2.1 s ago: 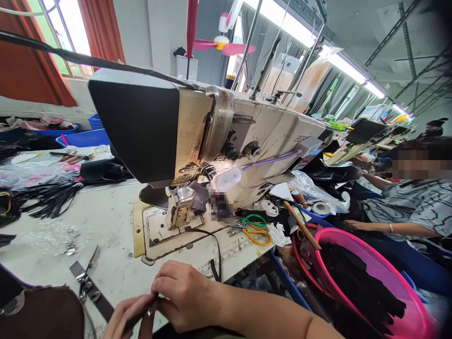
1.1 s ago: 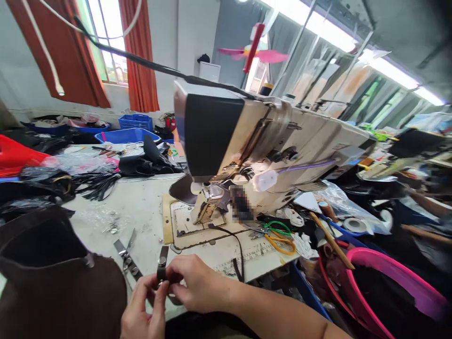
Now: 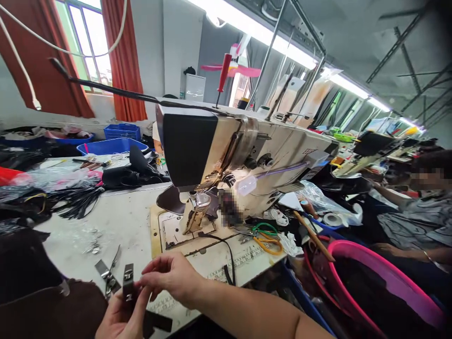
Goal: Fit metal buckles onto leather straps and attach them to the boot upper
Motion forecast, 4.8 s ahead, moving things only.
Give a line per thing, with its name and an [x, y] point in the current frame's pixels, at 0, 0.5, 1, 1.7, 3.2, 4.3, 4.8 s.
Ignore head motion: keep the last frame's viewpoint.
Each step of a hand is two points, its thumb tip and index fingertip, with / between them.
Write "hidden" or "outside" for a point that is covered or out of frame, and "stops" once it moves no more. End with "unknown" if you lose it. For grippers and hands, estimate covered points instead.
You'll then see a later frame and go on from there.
dark leather strap with metal buckle: [129, 284] [152, 288] [153, 288] [162, 281] [161, 289] [152, 310] [164, 320]
right hand: [137, 283]/[143, 277] [161, 292]/[161, 288] [164, 286]/[165, 282] [172, 289]/[171, 282] [175, 292]/[173, 286] [172, 301]/[169, 305] [178, 307]/[162, 303]

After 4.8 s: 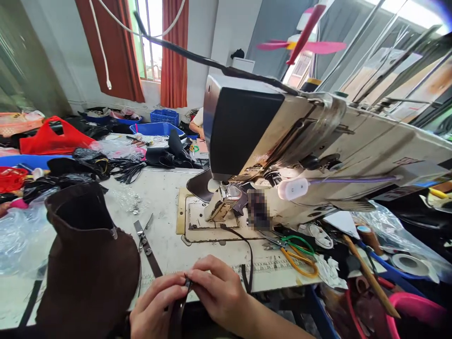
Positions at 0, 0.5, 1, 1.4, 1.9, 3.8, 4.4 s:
dark leather strap with metal buckle: [184, 290] [187, 291] [192, 293] [176, 311] [175, 304] [182, 289] [157, 290]
left hand: [179, 295]/[185, 291] [185, 300]/[191, 307] [183, 301]/[189, 309] [185, 302]/[185, 309] [186, 293]/[185, 296] [186, 283]/[183, 282] [169, 285]/[167, 282]
right hand: [196, 284]/[183, 275] [195, 290]/[184, 286] [195, 297]/[188, 291] [194, 301]/[198, 294] [196, 285]/[190, 280] [190, 279]/[191, 284] [192, 269]/[184, 271]

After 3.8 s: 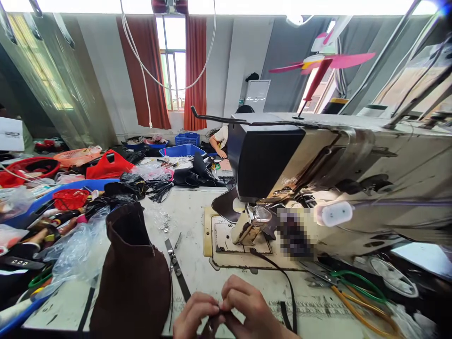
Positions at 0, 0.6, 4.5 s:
dark leather strap with metal buckle: [215, 318] [191, 314] [137, 270]
left hand: [219, 311]/[216, 310] [202, 310]/[200, 306] [142, 273]/[144, 260]
right hand: [222, 308]/[225, 314] [224, 297]/[217, 297] [160, 184]/[160, 186]

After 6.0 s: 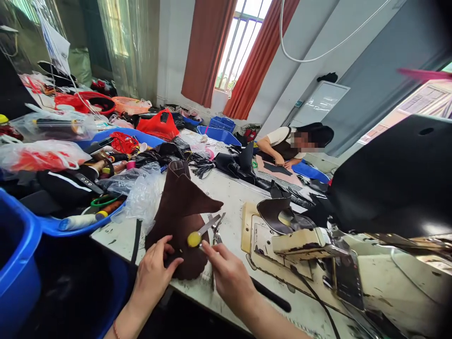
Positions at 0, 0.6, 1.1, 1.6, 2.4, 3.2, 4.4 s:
dark leather strap with metal buckle: [192, 240] [207, 218] [196, 245] [193, 247] [222, 224] [237, 201] [237, 201]
dark leather strap with metal buckle: [218, 240] [218, 240] [218, 240] [218, 240] [218, 240] [181, 241] [182, 261]
small mallet with yellow tip and black handle: [234, 271] [291, 290] [245, 265] [236, 267] [287, 265] [292, 281] [240, 285]
left hand: [176, 255]/[173, 238] [217, 237]/[214, 234] [180, 255]/[190, 245] [179, 255]/[183, 247] [218, 221]/[223, 219] [202, 232]/[197, 232] [178, 266]/[176, 251]
right hand: [216, 259]/[201, 239] [282, 259]/[276, 255] [240, 263]/[229, 244] [234, 265]/[223, 242] [279, 256]/[272, 234] [283, 271]/[273, 249] [221, 272]/[203, 251]

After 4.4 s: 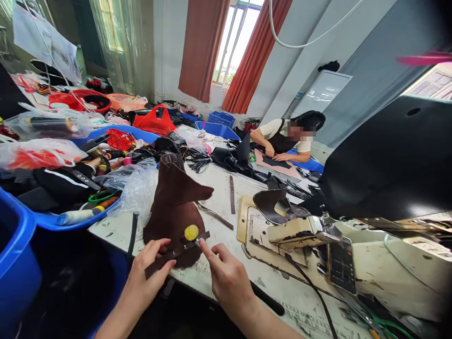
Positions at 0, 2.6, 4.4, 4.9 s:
right hand: [214, 261]/[197, 242] outside unknown

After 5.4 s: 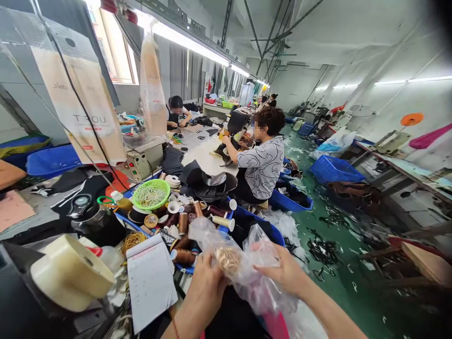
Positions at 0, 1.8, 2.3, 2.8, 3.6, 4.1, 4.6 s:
clear plastic bag of gold buckles: [254, 271] hidden [236, 290] stops
plain brown leather strap: hidden hidden [207, 214] [222, 270] [219, 260] [205, 282] [180, 287]

